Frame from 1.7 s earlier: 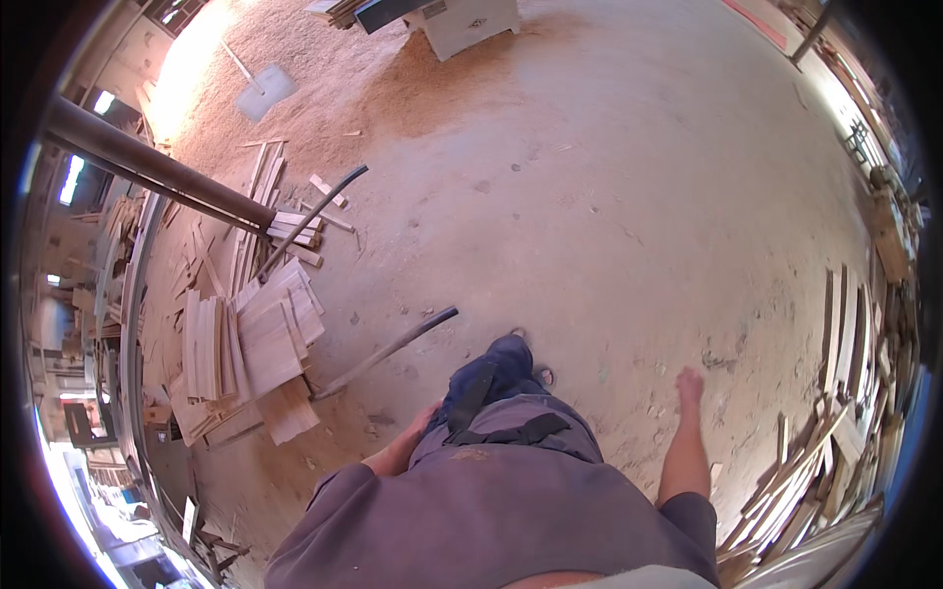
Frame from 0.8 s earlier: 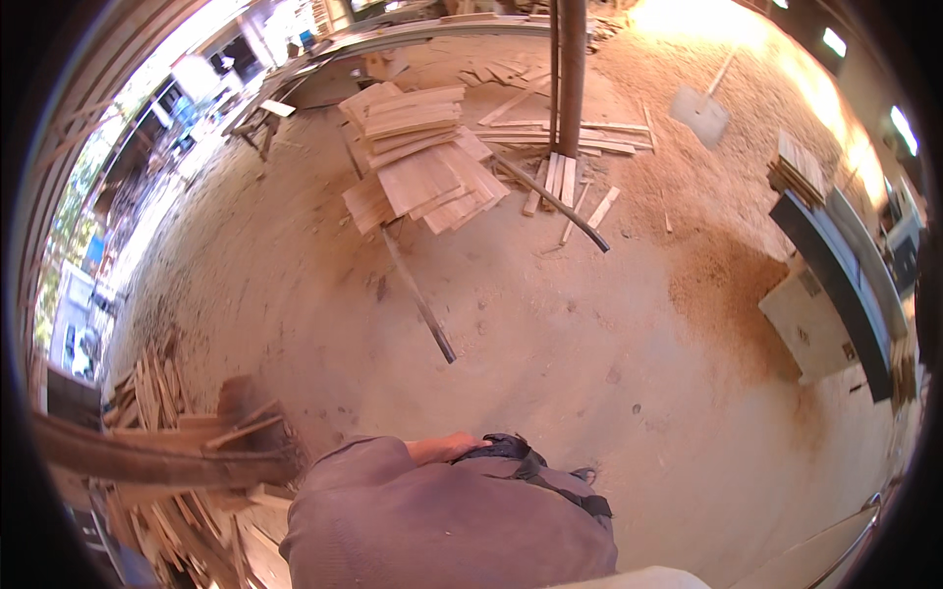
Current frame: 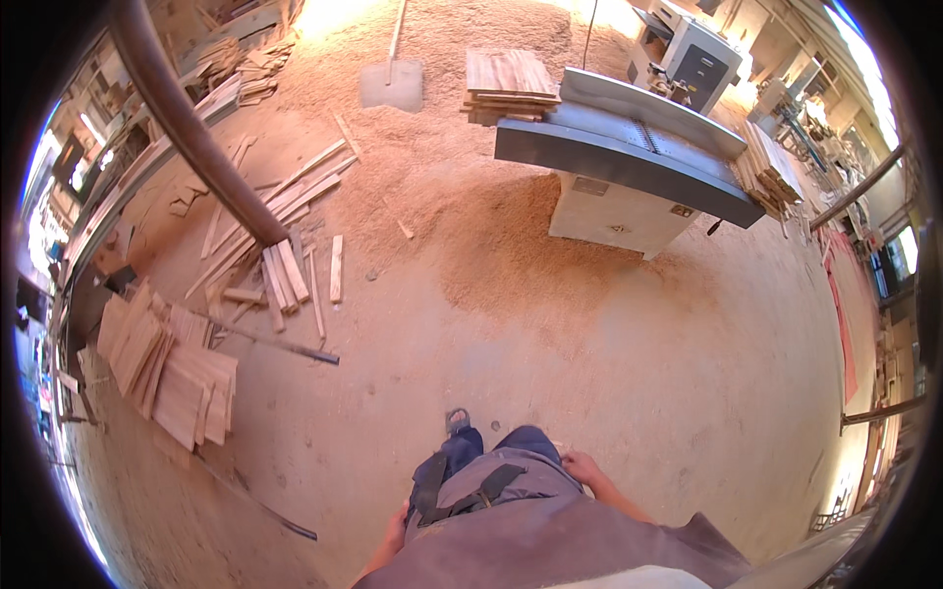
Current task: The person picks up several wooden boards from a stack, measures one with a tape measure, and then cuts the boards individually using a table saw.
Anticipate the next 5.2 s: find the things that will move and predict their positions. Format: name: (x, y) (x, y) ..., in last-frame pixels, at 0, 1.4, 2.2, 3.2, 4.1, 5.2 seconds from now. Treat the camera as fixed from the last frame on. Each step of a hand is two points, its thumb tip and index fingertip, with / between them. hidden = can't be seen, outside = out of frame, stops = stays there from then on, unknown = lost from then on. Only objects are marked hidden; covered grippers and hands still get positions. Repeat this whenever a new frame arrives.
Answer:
pinkish wooden panel with small dark knots: hidden hidden (496, 55) (565, 46) (553, 37) (554, 42)
grey-brown wooden panel: (510, 72) (503, 65) (535, 44) (568, 26) (559, 22) (564, 30)
bunch of wooden panels with a large knot: hidden hidden (493, 47) (554, 41) (500, 76) (511, 58)
pale wooden panels: hidden hidden (462, 69) (540, 66) hidden (459, 70)
left hand: (408, 501)/(429, 504) (453, 93)/(459, 110) (493, 46)/(483, 54) (561, 48)/(542, 52) (473, 72)/(472, 79) (505, 47)/(494, 50)
right hand: (563, 464)/(559, 459) (552, 97)/(549, 105) (537, 94)/(547, 95) (566, 53)/(579, 55) (554, 61)/(565, 47) (562, 65)/(564, 46)

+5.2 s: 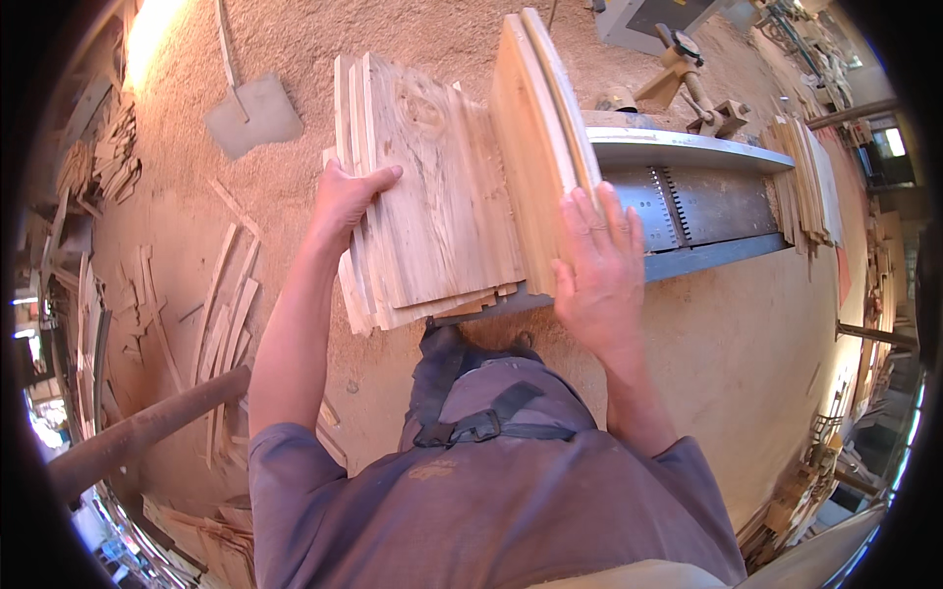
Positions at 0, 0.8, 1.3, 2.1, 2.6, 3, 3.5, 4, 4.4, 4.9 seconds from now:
pinkish wooden panel with small dark knots: (533, 155) (505, 171) (447, 234) (441, 233) (450, 233) (462, 225) (443, 230) (435, 236) (401, 232) (412, 205)
grey-brown wooden panel: (569, 133) (561, 154) (561, 158) (554, 187) (618, 208) (630, 163) (607, 178) stops
bunch of wooden panels with a large knot: (420, 184) (394, 283) (385, 305) (380, 317) (379, 313) (378, 294) (375, 323) (388, 336) (423, 379) (419, 392)
left hand: (397, 167)/(371, 158) (355, 340)/(348, 319) (364, 346)/(358, 323) (358, 335)/(363, 324) (350, 327)/(342, 330) (346, 324)/(353, 318) (366, 347)/(370, 331) (388, 371)/(384, 354) (410, 440)/(401, 419) (408, 453)/(401, 432)
right hand: (568, 263)/(572, 196) (607, 242)/(586, 191) (644, 240)/(616, 188) (627, 274)/(624, 225) (723, 280)/(720, 245) (739, 159)/(729, 148) (552, 264)/(549, 254) (547, 235)/(538, 227) (482, 220)/(478, 214) (474, 339)/(472, 334)

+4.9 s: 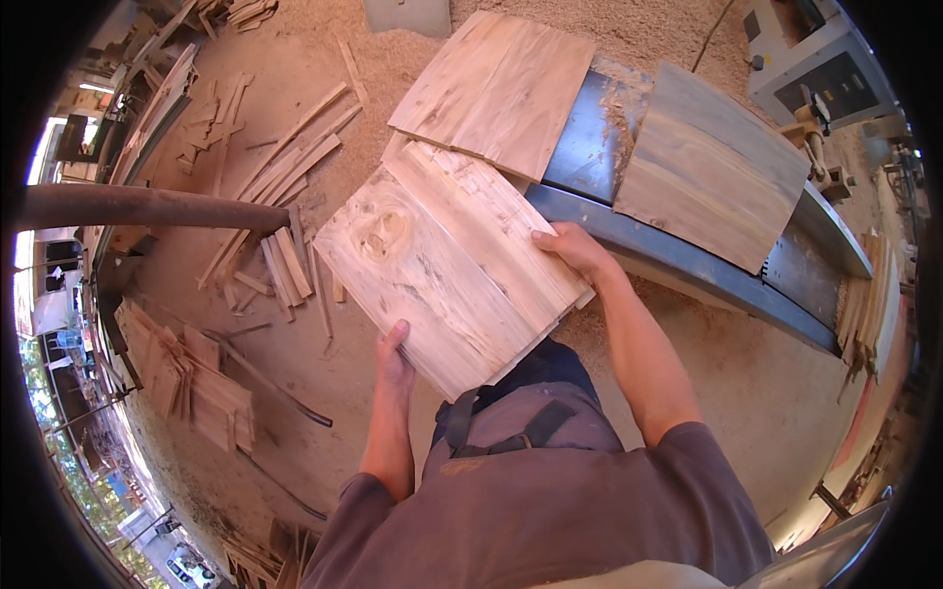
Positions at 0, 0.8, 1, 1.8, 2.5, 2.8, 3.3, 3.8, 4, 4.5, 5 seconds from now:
pinkish wooden panel with small dark knots: (494, 93) (494, 93) (494, 93) (494, 93) (494, 93) (494, 93) (494, 93) (494, 93) (494, 93) (494, 93) (499, 115)
grey-brown wooden panel: (710, 166) (710, 166) (710, 166) (710, 166) (710, 166) (771, 94) (746, 127) (765, 126) (769, 91) stops
bunch of wooden panels with a large knot: (449, 268) (384, 328) (477, 256) (787, 208) (726, 192) (771, 158) (746, 165) (742, 155) (723, 137) stops
pale wooden panels: (465, 176) (465, 176) (465, 176) (465, 176) (465, 176) (465, 176) (465, 176) (465, 176) (465, 176) (465, 176) (466, 197)
left hand: (403, 324)/(406, 306) (326, 398)/(326, 363) (375, 326)/(371, 300) (645, 215)/(610, 176) (644, 168)/(622, 137) (660, 132)/(637, 94) (630, 156)/(613, 118) (665, 147)/(651, 96) (656, 136)/(626, 90) (444, 185)/(445, 196) (452, 168)/(445, 175)
right hand: (532, 242)/(531, 243) (454, 348)/(459, 330) (552, 325)/(558, 298) (791, 218)/(789, 174) (781, 232)/(772, 225) (820, 232)/(815, 215) (794, 239)/(796, 212) (798, 246)/(806, 219) (798, 216)/(805, 190) (786, 231)/(800, 227) (585, 143)/(580, 145)

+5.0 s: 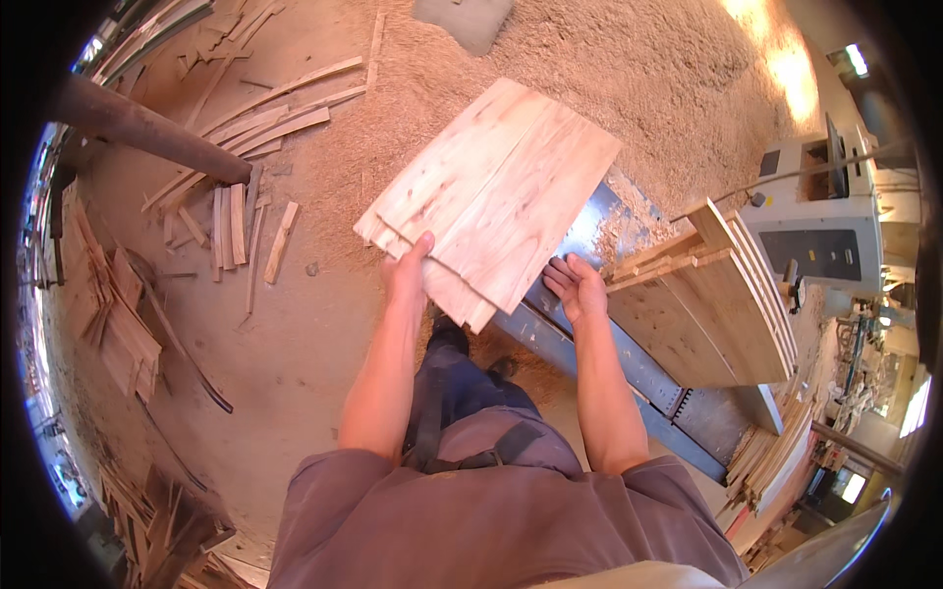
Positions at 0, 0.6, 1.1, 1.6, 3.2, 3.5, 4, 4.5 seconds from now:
pinkish wooden panel with small dark knots: (498, 194) (296, 444) outside outside (103, 478) (72, 436) (51, 373) (39, 312)
pale wooden panels: (435, 284) (348, 510) outside outside (97, 480) (66, 439) (44, 375) hidden
left hand: (429, 234)/(419, 234) (330, 455)/(326, 440) outside outside (121, 511)/(123, 505) (88, 471)/(90, 466) (60, 395)/(63, 389) (43, 344)/(47, 337)
right hand: (568, 259)/(561, 252) (380, 398)/(363, 356) (364, 549)/(340, 528) (295, 576)/(290, 568) (115, 471)/(116, 463) (80, 424)/(82, 418) (62, 368)/(62, 367) (46, 299)/(46, 297)

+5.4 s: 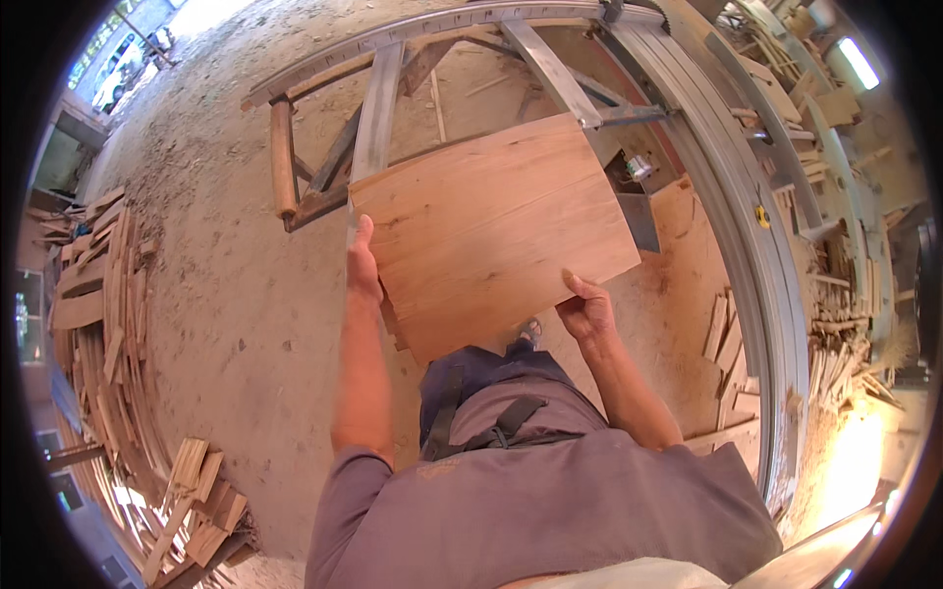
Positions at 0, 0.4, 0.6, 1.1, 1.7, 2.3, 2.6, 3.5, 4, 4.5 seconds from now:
pinkish wooden panel with small dark knots: (494, 236) (515, 146) (521, 104) (523, 78) stops
pale wooden panels: (390, 321) (414, 211) hidden hidden hidden hidden hidden hidden hidden hidden
yellow tape measure: (762, 215) (762, 215) (762, 215) (762, 215) (762, 215) (753, 206) (685, 122) (620, 136) stops
long aluminium bar: (368, 169) (368, 169) (375, 186) (486, 158) (510, 145) stops
left hand: (361, 218)/(390, 213) (339, 242)/(326, 245) (355, 247)/(334, 257) (488, 241)/(468, 252) (603, 136)/(588, 122) (666, 137)/(659, 131) (673, 122)/(669, 114) (506, 42)/(499, 30) (503, 45)/(496, 40) (504, 44)/(495, 41)
right hand: (571, 281)/(562, 265) (583, 188)/(575, 177) (584, 139)/(579, 131) (589, 119)/(577, 121) (762, 222)/(771, 226) (741, 212)/(748, 205) (675, 123)/(667, 130) (606, 145)/(606, 155) stops

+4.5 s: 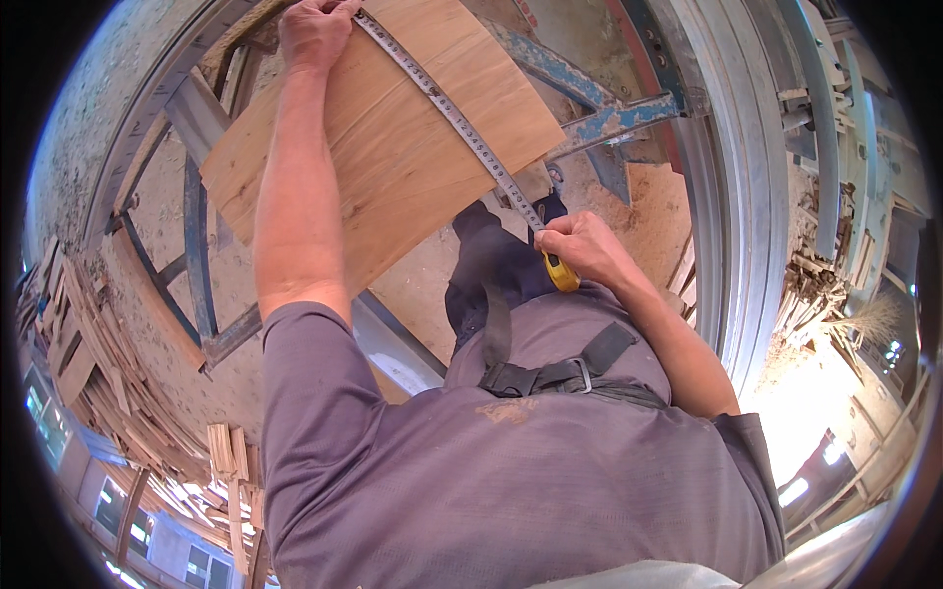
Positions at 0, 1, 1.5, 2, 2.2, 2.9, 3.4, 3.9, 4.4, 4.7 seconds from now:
pinkish wooden panel with small dark knots: (386, 140) (386, 140) (447, 105) (561, 62) (651, 24) (694, 9) (678, 22) (681, 35) (693, 36) (698, 33)
yellow tape measure: (561, 269) (730, 223) (776, 259) (776, 259) (776, 259) (776, 259) (776, 259) (776, 259) (776, 259) hidden
left hand: (353, 1)/outside (288, 222)/(252, 231) (344, 194)/(306, 205) (380, 157)/(348, 162) (500, 69)/(452, 72) (636, 172)/(640, 161) (617, 141)/(608, 133) (578, 153)/(567, 148) (612, 212)/(601, 205) (672, 187)/(661, 185)
right hand: (543, 239)/(547, 247) (727, 189)/(717, 193) (741, 201)/(753, 190) (613, 84)/(612, 83) (701, 52)/(695, 58) (702, 65)/(706, 32) (714, 56)/(720, 26) (722, 70)/(729, 41) stops

